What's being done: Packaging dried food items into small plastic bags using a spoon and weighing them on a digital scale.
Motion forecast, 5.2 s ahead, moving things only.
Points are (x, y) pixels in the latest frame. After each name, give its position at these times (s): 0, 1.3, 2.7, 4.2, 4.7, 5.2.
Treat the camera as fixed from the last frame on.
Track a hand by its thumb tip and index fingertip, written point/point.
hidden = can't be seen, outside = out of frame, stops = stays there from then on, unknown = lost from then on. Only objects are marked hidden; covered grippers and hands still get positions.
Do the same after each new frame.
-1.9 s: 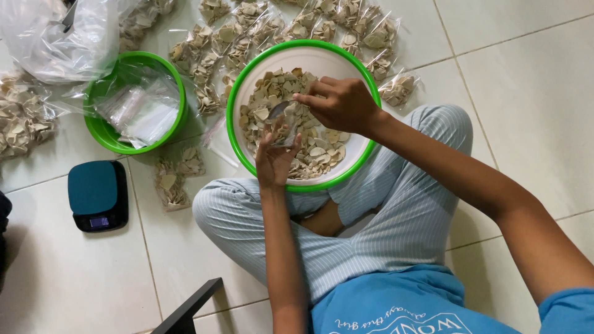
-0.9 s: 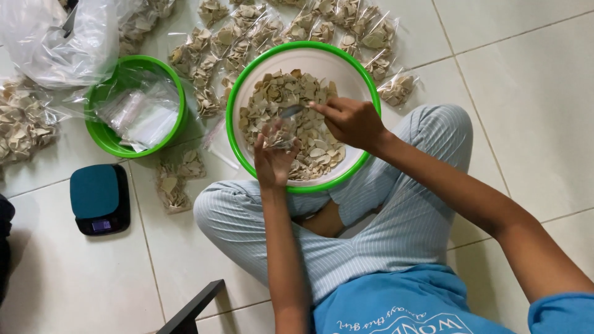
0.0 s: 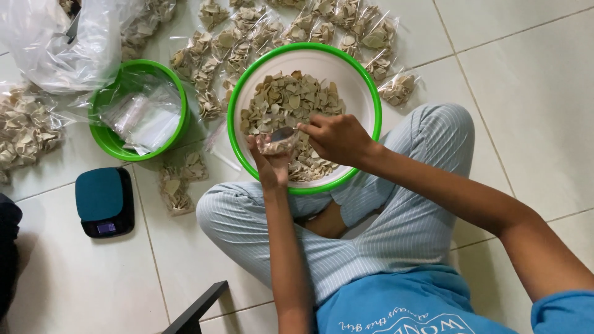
metal spoon: (292, 131) (299, 99) (283, 102) (322, 136) (323, 164) (327, 142)
right hand: (311, 132)/(302, 130) (321, 106)/(311, 101) (300, 91)/(289, 97) (334, 132)/(333, 137) (328, 159)/(325, 161) (335, 138)/(330, 140)

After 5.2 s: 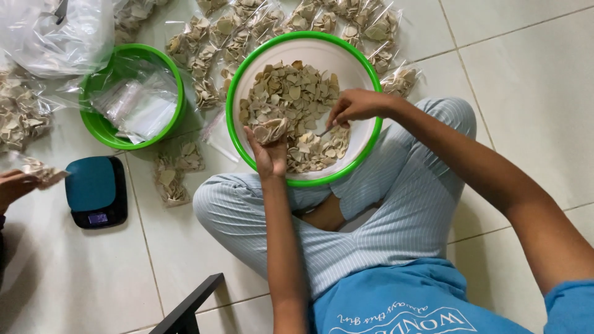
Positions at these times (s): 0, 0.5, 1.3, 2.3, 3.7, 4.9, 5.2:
metal spoon: (326, 131) (279, 96) (293, 86) (272, 150) (273, 146) stops
small clear bag of dried chips: (269, 131) (270, 126) (279, 121) (79, 158) (81, 178) (61, 187) (61, 187)
left hand: (245, 128)/(261, 124) (245, 124)/(261, 114) (282, 128)/(266, 120) (90, 173)/(83, 174) (72, 187)/(65, 187) (84, 122)/(78, 120) (79, 135)/(67, 136)
right hand: (335, 127)/(329, 129) (295, 91)/(290, 93) (291, 107)/(291, 99) (285, 158)/(281, 152) stops

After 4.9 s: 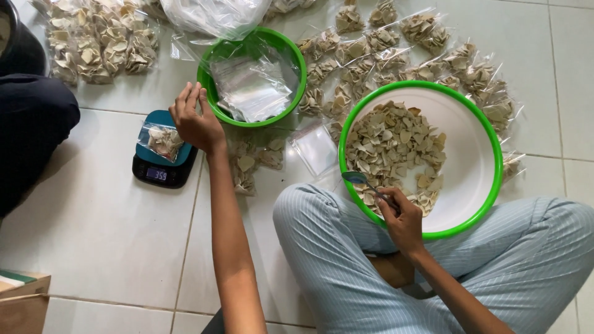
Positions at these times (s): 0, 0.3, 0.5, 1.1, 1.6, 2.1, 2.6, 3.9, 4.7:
metal spoon: (368, 186) (369, 185) (369, 186) (369, 190) (369, 188) (403, 174) (480, 177) (503, 178) (487, 185)
small clear bag of dried chips: (162, 141) (162, 141) (162, 141) (157, 138) (174, 129) (312, 122) (439, 187) (466, 189) (462, 194)
left hand: (203, 90)/(199, 86) (187, 98)/(176, 94) (172, 111)/(147, 116) (177, 132)/(141, 154) (190, 131)/(159, 134) (311, 127)/(263, 105) (407, 197)/(396, 150) (414, 199)/(410, 158) (427, 192)/(397, 157)
right hand: (378, 201)/(377, 195) (378, 201)/(377, 195) (380, 202)/(379, 196) (378, 205)/(377, 201) (379, 204)/(377, 199) (416, 189)/(408, 184) (507, 177)/(506, 173) (534, 178)/(530, 183) (520, 181)/(514, 183)

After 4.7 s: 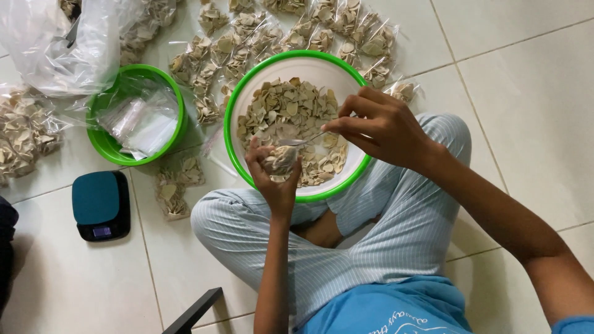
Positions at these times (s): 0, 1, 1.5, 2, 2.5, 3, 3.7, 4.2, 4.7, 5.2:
metal spoon: (309, 139) (318, 160) (315, 154) (317, 152) (319, 154) (319, 154) (319, 155) (320, 154) (320, 155) (316, 152)
small clear bag of dried chips: (280, 159) (156, 173) (98, 196) (92, 193) (97, 194) (94, 194) (90, 197) (92, 197) (92, 197) (115, 163)
left hand: (300, 157)/(255, 139) (176, 175)/(136, 172) (96, 192)/(76, 199) (89, 187)/(72, 198) (99, 190)/(88, 204) (97, 190)/(68, 211) (101, 182)/(64, 204) (98, 181)/(78, 235) (108, 195)/(83, 208) (131, 156)/(88, 168)
right hand: (335, 124)/(328, 129) (333, 157)/(329, 156) (329, 157)/(326, 154) (330, 152)/(327, 149) stops

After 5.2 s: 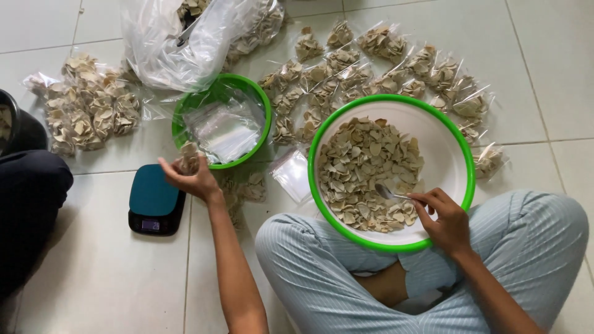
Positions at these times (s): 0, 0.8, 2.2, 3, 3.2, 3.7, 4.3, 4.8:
metal spoon: (396, 196) (442, 179) (467, 203) (453, 199) (451, 202) (449, 207) (449, 211) (454, 199)
small clear bag of dried chips: (188, 160) (380, 190) (396, 195) (396, 195) (396, 195) (399, 192) (403, 192) (391, 194)
left hand: (204, 156)/(164, 159) (392, 193)/(371, 175) (411, 195)/(392, 179) (411, 195)/(394, 179) (410, 197)/(395, 180) (411, 193)/(390, 179) (407, 194)/(392, 180) (404, 195)/(388, 179)
right hand: (414, 202)/(410, 196) (484, 183)/(463, 180) (500, 185)/(481, 198) (484, 176)/(464, 192) (474, 186)/(457, 197) (475, 198)/(459, 203) (468, 209)/(451, 211) (490, 194)/(467, 200)

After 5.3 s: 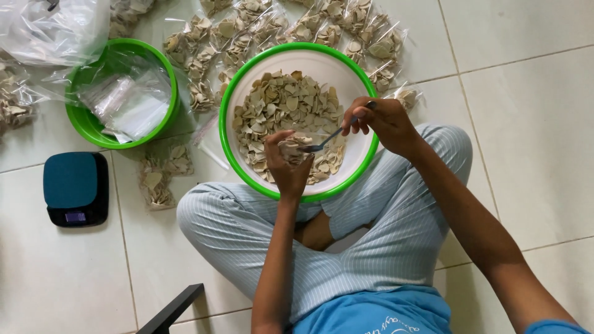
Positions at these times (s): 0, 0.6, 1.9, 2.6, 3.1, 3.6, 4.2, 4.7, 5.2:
metal spoon: (330, 137) (323, 140) (323, 156) (323, 151) (303, 176) (293, 191) (302, 188) stops
small clear bag of dried chips: (297, 148) (297, 147) (293, 148) (289, 148) (211, 156) (66, 190) (71, 173) (55, 183) (65, 178)
left hand: (312, 148)/(291, 133) (308, 146)/(291, 137) (310, 144)/(286, 136) (303, 145)/(282, 135) (231, 155)/(199, 152) (81, 186)/(62, 193) (80, 173)/(55, 176) (91, 176)/(79, 171) (88, 177)/(52, 187)
right hand: (356, 107)/(345, 127) (342, 117)/(332, 132) (340, 147)/(332, 153) (335, 159)/(329, 155) (327, 173)/(316, 174) (295, 190)/(297, 191) (302, 189)/(304, 188) stops

